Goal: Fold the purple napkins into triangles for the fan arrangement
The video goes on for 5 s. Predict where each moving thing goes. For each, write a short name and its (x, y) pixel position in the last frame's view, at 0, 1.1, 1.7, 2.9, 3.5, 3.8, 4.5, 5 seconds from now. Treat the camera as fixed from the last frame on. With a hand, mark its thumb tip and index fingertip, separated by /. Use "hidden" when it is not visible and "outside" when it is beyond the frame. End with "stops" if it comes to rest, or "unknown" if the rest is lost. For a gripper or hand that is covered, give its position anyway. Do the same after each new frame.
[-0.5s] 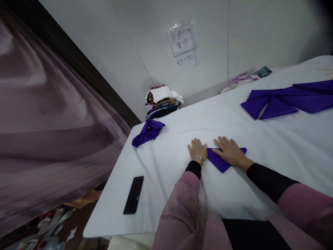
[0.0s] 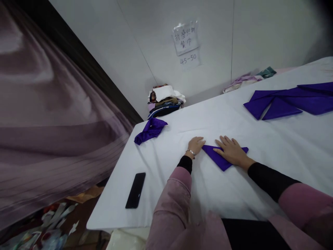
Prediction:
right hand: (215, 150)/(215, 141) (215, 150)/(215, 142) (219, 150)/(214, 140) (242, 148)/(243, 150) (243, 147)/(243, 148) (243, 146)/(243, 145) (226, 152)/(223, 141) (240, 150)/(244, 155)

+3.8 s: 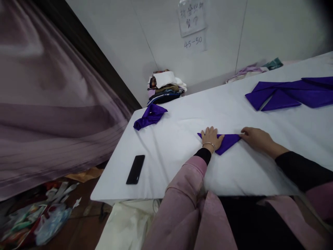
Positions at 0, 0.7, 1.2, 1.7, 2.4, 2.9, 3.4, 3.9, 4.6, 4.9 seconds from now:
left hand: (223, 134)/(217, 130) (221, 135)/(216, 129) (219, 136)/(212, 132) (228, 138)/(229, 131) (233, 140)/(235, 135) (234, 141)/(235, 135) (236, 143)/(235, 136) (234, 143)/(235, 137) (212, 136)/(208, 130) (201, 133)/(196, 128)
right hand: (239, 134)/(239, 134) (223, 139)/(221, 129) (236, 137)/(239, 142) (233, 134)/(237, 140) (233, 134)/(237, 138) (234, 134)/(237, 138) (237, 135)/(237, 135) (234, 147)/(230, 136) (234, 152)/(232, 136) (234, 151)/(231, 136)

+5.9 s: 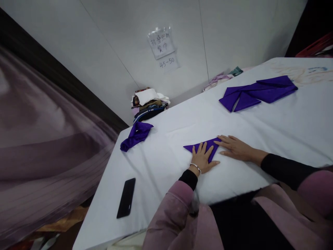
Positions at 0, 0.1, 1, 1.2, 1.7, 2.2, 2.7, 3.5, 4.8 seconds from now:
left hand: (220, 162)/(213, 146) (220, 164)/(214, 147) (199, 153)/(191, 144) (196, 151)/(187, 144) (182, 146)/(184, 143) (181, 148)/(186, 142) (212, 154)/(211, 145) (203, 160)/(209, 151) (221, 154)/(217, 143)
right hand: (222, 153)/(214, 142) (222, 153)/(214, 144) (222, 153)/(214, 145) (222, 153)/(214, 145) (222, 154)/(214, 145) (222, 154)/(215, 145) (222, 154)/(215, 144) (223, 147)/(215, 140) (222, 145)/(226, 147)

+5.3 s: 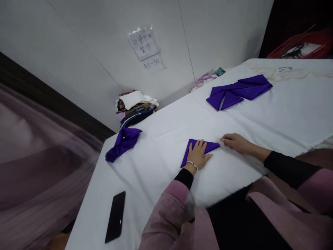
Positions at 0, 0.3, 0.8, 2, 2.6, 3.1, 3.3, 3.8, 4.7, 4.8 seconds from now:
right hand: (221, 140)/(222, 144) (217, 142)/(219, 146) (214, 143)/(220, 147) (218, 144)/(216, 143) (212, 140)/(221, 145) (213, 144)/(221, 146) (215, 142)/(222, 146) (217, 152)/(210, 143) (216, 162)/(209, 147) (216, 162)/(209, 147)

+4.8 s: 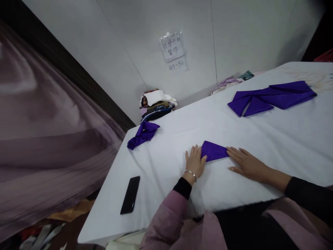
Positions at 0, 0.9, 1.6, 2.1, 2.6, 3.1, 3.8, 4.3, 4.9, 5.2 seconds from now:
left hand: (205, 157)/(201, 148) (214, 156)/(217, 145) (206, 157)/(207, 146) (197, 162)/(196, 151) (193, 164)/(195, 160) (192, 166)/(194, 166) (193, 167)/(195, 165) (197, 159)/(199, 154) (220, 155)/(210, 143) (218, 155)/(209, 143)
right hand: (231, 169)/(224, 152) (200, 156)/(200, 141) (211, 159)/(208, 140) (211, 160)/(207, 142) (212, 160)/(209, 144) (214, 160)/(210, 144) (214, 161)/(211, 144) (214, 161)/(210, 144) (214, 160)/(210, 144) (219, 162)/(215, 145)

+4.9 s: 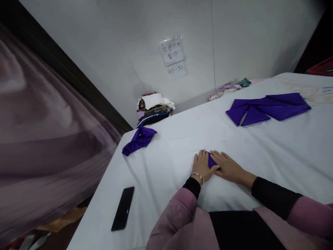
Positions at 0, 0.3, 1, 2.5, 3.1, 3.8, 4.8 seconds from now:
left hand: (218, 166)/(209, 152) (216, 166)/(207, 152) (203, 156)/(203, 151) (219, 170)/(220, 155) (211, 170)/(203, 156) (197, 175)/(190, 162) (199, 177)/(191, 162)
right hand: (212, 171)/(208, 154) (217, 174)/(213, 155) (223, 176)/(218, 155) (209, 173)/(206, 154) (217, 175)/(212, 158) (216, 175)/(212, 157) unknown

